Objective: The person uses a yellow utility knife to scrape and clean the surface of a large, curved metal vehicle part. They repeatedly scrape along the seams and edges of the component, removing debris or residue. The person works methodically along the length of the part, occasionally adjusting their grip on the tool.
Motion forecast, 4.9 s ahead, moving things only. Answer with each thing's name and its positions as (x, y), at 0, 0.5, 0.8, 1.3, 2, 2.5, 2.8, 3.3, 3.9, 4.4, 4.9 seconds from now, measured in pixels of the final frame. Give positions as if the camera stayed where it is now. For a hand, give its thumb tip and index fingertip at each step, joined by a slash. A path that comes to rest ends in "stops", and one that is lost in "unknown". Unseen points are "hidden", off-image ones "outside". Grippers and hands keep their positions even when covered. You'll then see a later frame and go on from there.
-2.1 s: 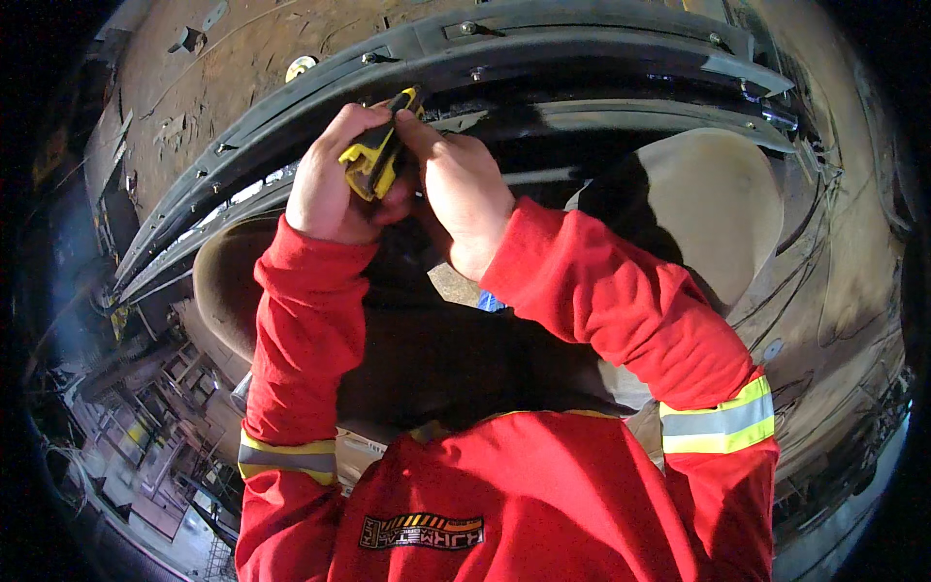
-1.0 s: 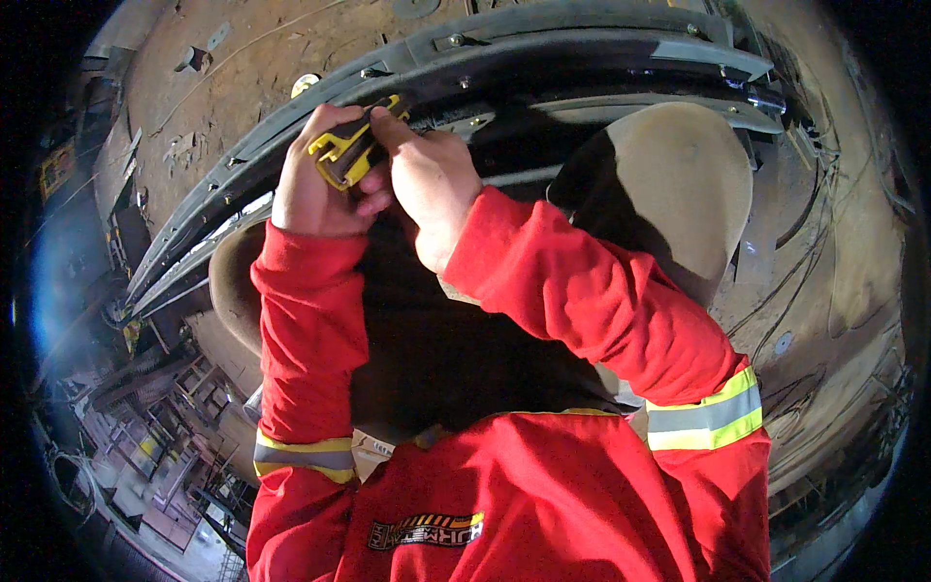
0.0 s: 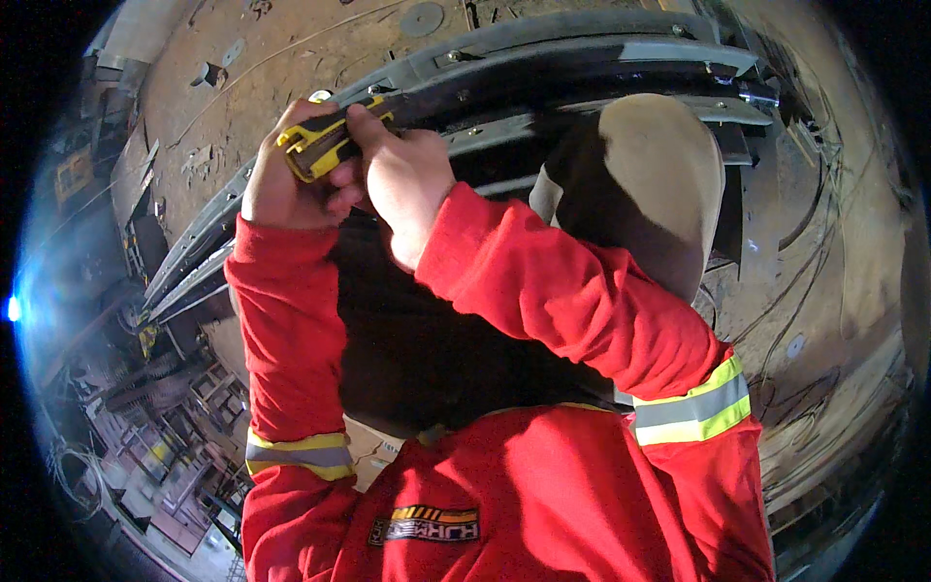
yellow and black utility knife: (333, 137) (367, 176) (374, 183) (370, 169) (329, 125) (271, 103) (358, 177) (374, 175) (368, 173) (371, 179) (364, 163)
left hand: (318, 100)/(341, 125) (348, 150)/(381, 140) (358, 157)/(388, 148) (360, 136)/(380, 150) (329, 89)/(341, 112) (229, 76)/(267, 75) (340, 154)/(371, 145) (362, 143)/(387, 145) (356, 143)/(380, 149) (358, 148)/(380, 158) (351, 129)/(373, 144)
right hand: (352, 98)/(330, 132) (372, 135)/(354, 171) (379, 145)/(364, 177) (384, 125)/(365, 156) (356, 90)/(329, 129) (276, 63)/(277, 98) (363, 140)/(354, 175) (386, 133)/(366, 166) (378, 135)/(365, 173) (384, 133)/(364, 181) (378, 122)/(361, 156)

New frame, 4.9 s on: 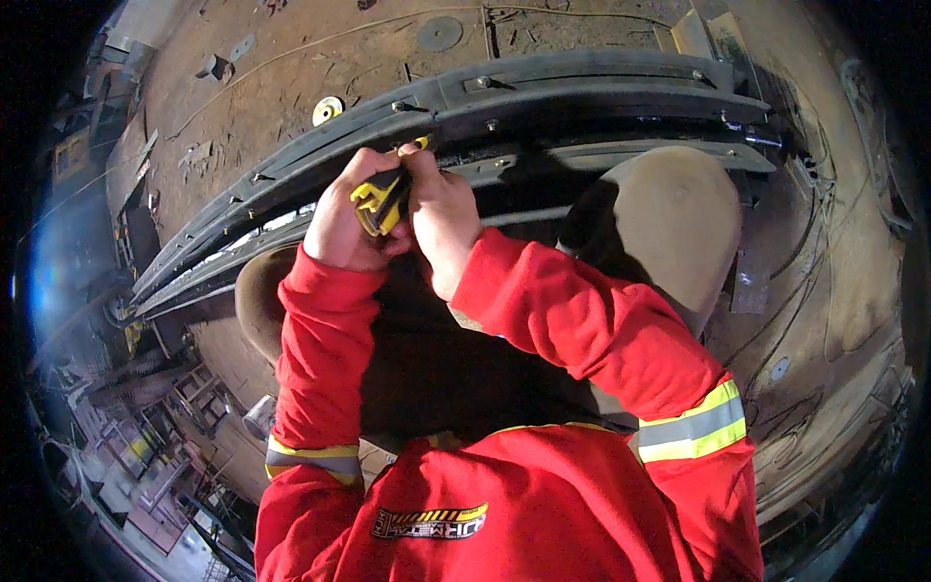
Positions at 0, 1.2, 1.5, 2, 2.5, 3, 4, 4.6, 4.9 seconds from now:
yellow and black utility knife: (390, 186) (279, 178) (285, 178) (276, 181) (280, 182) (277, 185) (256, 193) (257, 199) (238, 216)
left hand: (380, 150)/(401, 168) (255, 180)/(280, 133) (260, 177)/(280, 128) (253, 181)/(272, 134) (260, 182)/(274, 133) (247, 184)/(265, 134) (250, 210)/(242, 167) (250, 215)/(242, 172) (231, 232)/(222, 189)
right hand: (407, 145)/(387, 178) (451, 116)/(452, 114) (456, 134)/(458, 128) (449, 114)/(458, 108) (454, 108)/(468, 106) (485, 110)/(483, 97) (461, 154)/(459, 151) (440, 146)/(448, 141) (551, 96)/(565, 102)

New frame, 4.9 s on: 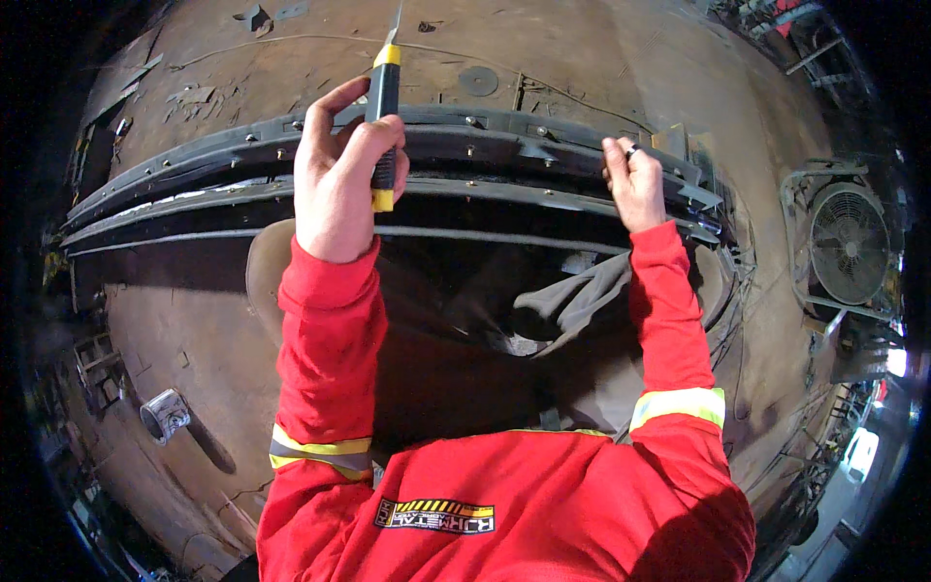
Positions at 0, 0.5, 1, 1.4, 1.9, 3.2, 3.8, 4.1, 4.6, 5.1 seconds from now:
yellow and black utility knife: (384, 113) (400, 113) (412, 117) (417, 116) (419, 119) (378, 128) (367, 129) (427, 125) (411, 124) (445, 269)
left hand: (383, 119)/(368, 84) (409, 125)/(387, 87) (419, 130)/(398, 90) (425, 126)/(406, 89) (418, 125)/(405, 88) (385, 138)/(362, 98) (374, 135)/(353, 98) (438, 143)/(400, 96) (432, 158)/(395, 99) (442, 293)/(448, 232)
right hand: (600, 157)/(605, 165) (555, 170)/(549, 151) (549, 142)/(549, 140) (554, 118)/(556, 118) (538, 142)/(538, 140) (503, 177)/(505, 179) (570, 96)/(568, 100) (576, 99)/(587, 93) (553, 122)/(567, 124) (562, 139)/(573, 139)

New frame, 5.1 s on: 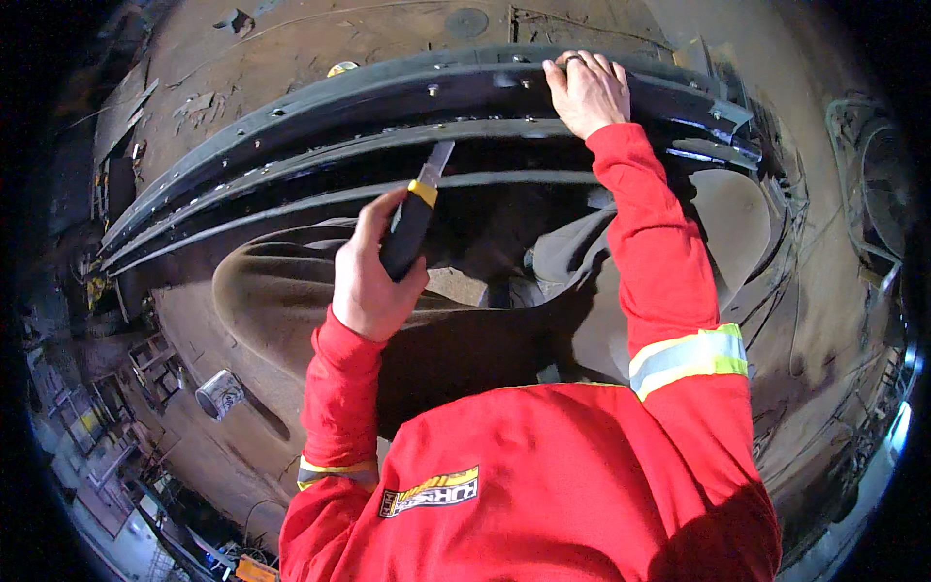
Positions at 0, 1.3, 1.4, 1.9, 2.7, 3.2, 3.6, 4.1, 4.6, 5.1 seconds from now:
yellow and black utility knife: (409, 228) (473, 185) (474, 181) (478, 175) (470, 174) (480, 185) (472, 182) stops
left hand: (411, 253)/(404, 190) (475, 206)/(477, 166) (477, 201)/(479, 162) (469, 195)/(479, 156) (447, 196)/(469, 143) (457, 212)/(473, 161) (453, 214)/(468, 164) (450, 201)/(469, 150) (450, 205)/(474, 154) (444, 198)/(473, 146)
right hand: (546, 65)/(563, 64) (680, 117)/(692, 116) (683, 120)/(691, 115) (675, 112)/(666, 105) (636, 102)/(648, 96) (637, 99)/(649, 95) (638, 98)/(651, 95) (635, 94)/(648, 93) (631, 93)/(641, 92) (630, 92)/(639, 89)

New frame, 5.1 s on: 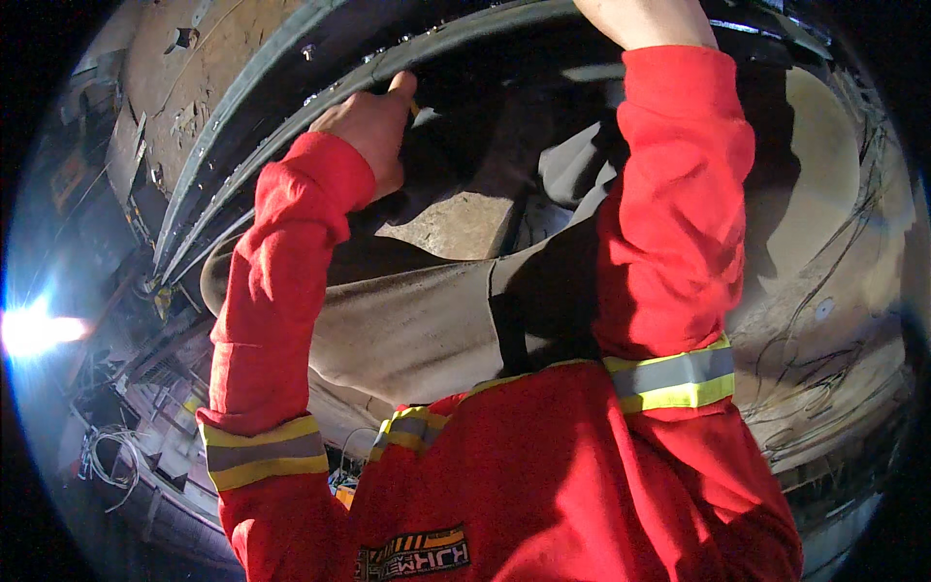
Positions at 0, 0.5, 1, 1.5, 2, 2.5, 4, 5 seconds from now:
yellow and black utility knife: (410, 116) (415, 114) (402, 130) (400, 135) (400, 133) (417, 144) (425, 154) (459, 156)
left hand: (379, 153)/(401, 76) (382, 153)/(403, 80) (375, 172)/(389, 98) (380, 179)/(390, 99) (381, 174)/(392, 101) (397, 196)/(397, 128) (441, 204)/(415, 155) (481, 178)/(451, 170)

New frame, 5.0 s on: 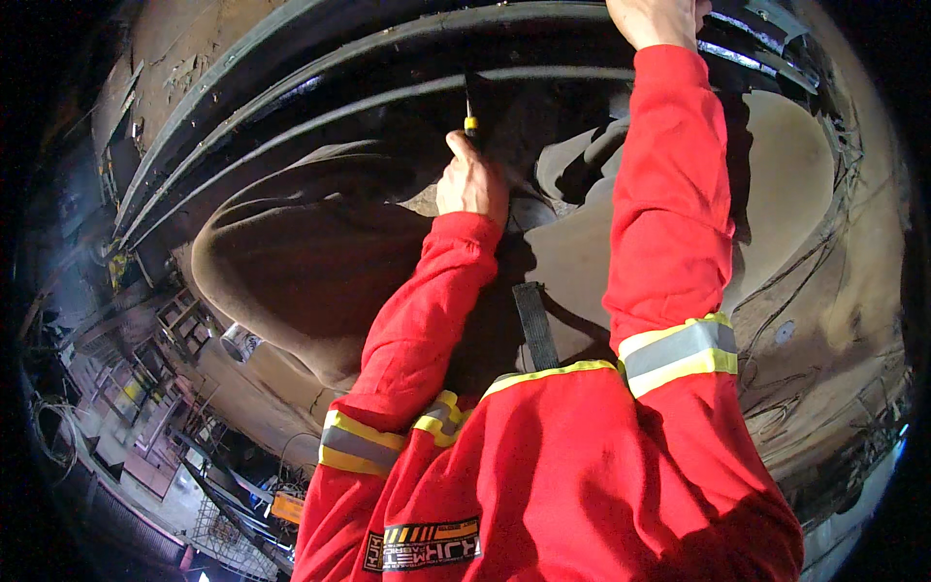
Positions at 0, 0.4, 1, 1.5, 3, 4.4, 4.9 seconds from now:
yellow and black utility knife: (471, 132) (477, 121) (427, 142) (261, 104) (373, 10) outside outside
left hand: (488, 157)/(461, 145) (499, 143)/(469, 134) (440, 160)/(434, 144) (255, 109)/(278, 73) (379, 3)/outside outside outside
right hand: outside outside (464, 20)/outside outside outside/(364, 21) outside outside

